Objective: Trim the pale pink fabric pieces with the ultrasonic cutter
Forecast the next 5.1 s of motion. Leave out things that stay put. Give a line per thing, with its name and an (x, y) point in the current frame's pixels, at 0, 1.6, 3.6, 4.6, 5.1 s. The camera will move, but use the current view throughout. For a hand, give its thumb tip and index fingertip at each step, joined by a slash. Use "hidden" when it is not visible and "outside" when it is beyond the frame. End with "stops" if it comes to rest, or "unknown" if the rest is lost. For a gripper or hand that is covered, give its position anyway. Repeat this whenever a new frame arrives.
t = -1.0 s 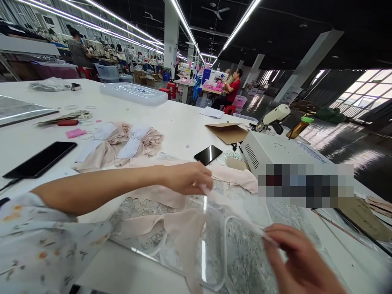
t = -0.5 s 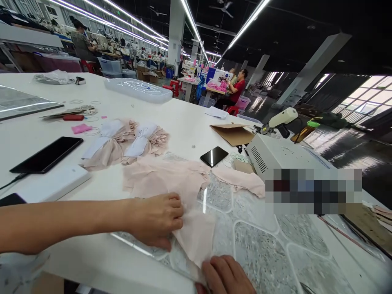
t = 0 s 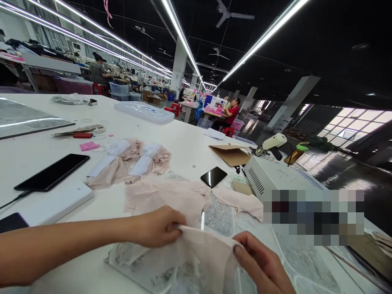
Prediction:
pale pink fabric piece: (205, 253) (247, 243) (233, 275) (230, 278) (231, 279)
left hand: (177, 232)/(177, 238) (222, 249)/(221, 256) outside outside outside
right hand: (233, 231)/(232, 247) (273, 260)/(257, 243) outside outside outside

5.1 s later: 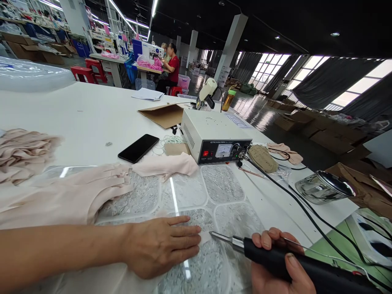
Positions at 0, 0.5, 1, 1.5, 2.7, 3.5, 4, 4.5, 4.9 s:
black handheld ultrasonic cutter: (296, 267) (299, 269) (300, 272) (305, 274) (301, 273) (291, 262) (291, 266) (288, 264) (287, 266)
right hand: (286, 250)/(286, 241) (293, 255)/(291, 244) (291, 256)/(290, 246) (298, 259)/(297, 248) (291, 258)/(294, 252) (280, 249)/(283, 245) (281, 252)/(281, 248) (277, 249)/(275, 245) (277, 251)/(275, 246)

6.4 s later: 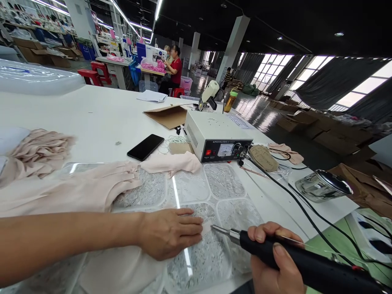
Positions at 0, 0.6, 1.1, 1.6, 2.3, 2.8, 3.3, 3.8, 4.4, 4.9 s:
pale pink fabric piece: (136, 266) (139, 264) (155, 250) (158, 241) (154, 246) (153, 246) (153, 248) (152, 249) (151, 249) (150, 252)
black handheld ultrasonic cutter: (289, 258) (296, 262) (310, 262) (302, 256) (291, 248) (287, 246) (285, 255) (275, 253) (269, 250) (264, 252)
left hand: (188, 248)/(202, 242) (193, 245)/(207, 238) (187, 239)/(206, 232) (184, 241)/(203, 228) (187, 244)/(202, 239) (189, 242)/(200, 240) (188, 243)/(196, 238) (188, 243)/(194, 239) (190, 246)/(195, 243) (182, 244)/(193, 239)
right hand: (276, 242)/(282, 240) (273, 238)/(278, 236) (274, 232)/(278, 231) (273, 229)/(275, 228) (270, 227)/(274, 225) (271, 228)/(274, 226) (278, 243)/(280, 236) (267, 238)/(269, 233) (262, 237)/(264, 236) (258, 239)/(259, 237)

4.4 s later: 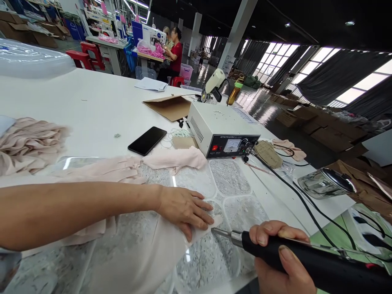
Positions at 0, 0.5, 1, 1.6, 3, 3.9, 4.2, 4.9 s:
pale pink fabric piece: (159, 250) (158, 252) (155, 255) (153, 259) (187, 264) (189, 259) stops
black handheld ultrasonic cutter: (292, 257) (286, 260) (282, 262) (273, 266) (341, 292) (304, 244) (321, 261) (307, 248)
left hand: (200, 247)/(204, 243) (190, 242)/(202, 238) (197, 245)/(204, 243) (196, 243)/(198, 242) (193, 263)/(208, 241) (197, 245)/(209, 241) (196, 244)/(208, 238) (198, 240)/(211, 239)
right hand: (283, 243)/(284, 241) (279, 245)/(279, 242) (274, 246)/(273, 245) (265, 250)/(262, 246) (317, 265)/(311, 258) (283, 228)/(284, 222) (303, 246)/(299, 236) (288, 231)/(285, 224)

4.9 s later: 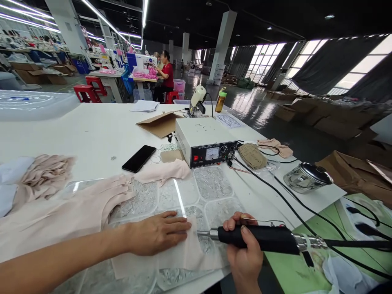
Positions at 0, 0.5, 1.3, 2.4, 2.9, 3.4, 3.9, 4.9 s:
pale pink fabric piece: (168, 256) (167, 253) (171, 246) (170, 247) stops
black handheld ultrasonic cutter: (257, 238) (251, 225) (249, 226) (245, 220) (245, 219) (245, 219) (244, 219) (238, 216)
left hand: (175, 241)/(188, 240) (177, 232)/(180, 237) (182, 229)/(183, 236) (182, 230)/(179, 234) (181, 230)/(180, 235) (181, 229)/(181, 234) (179, 231)/(180, 236) (179, 231)/(181, 236)
right hand: (243, 225)/(244, 220) (239, 216)/(238, 210) (240, 217)/(237, 211) (241, 210)/(240, 206) (240, 210)/(240, 205) (239, 209)/(239, 205) (240, 211)/(241, 207) (233, 210)/(234, 210)

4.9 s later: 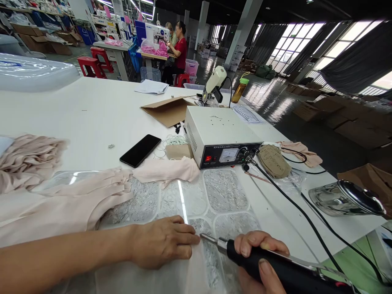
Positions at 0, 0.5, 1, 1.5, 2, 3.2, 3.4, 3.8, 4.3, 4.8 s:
black handheld ultrasonic cutter: (274, 268) (297, 290) outside outside (294, 292) outside outside outside outside outside
left hand: (181, 254)/(183, 261) (181, 250)/(195, 258) (185, 254)/(202, 258) stops
right hand: (267, 255)/(265, 252) (287, 272)/(284, 266) (292, 293)/(282, 281) (286, 276)/(283, 267) (275, 270)/(275, 267) (280, 283)/(277, 280) (284, 282)/(280, 277) outside/(291, 290) outside/(284, 289) outside

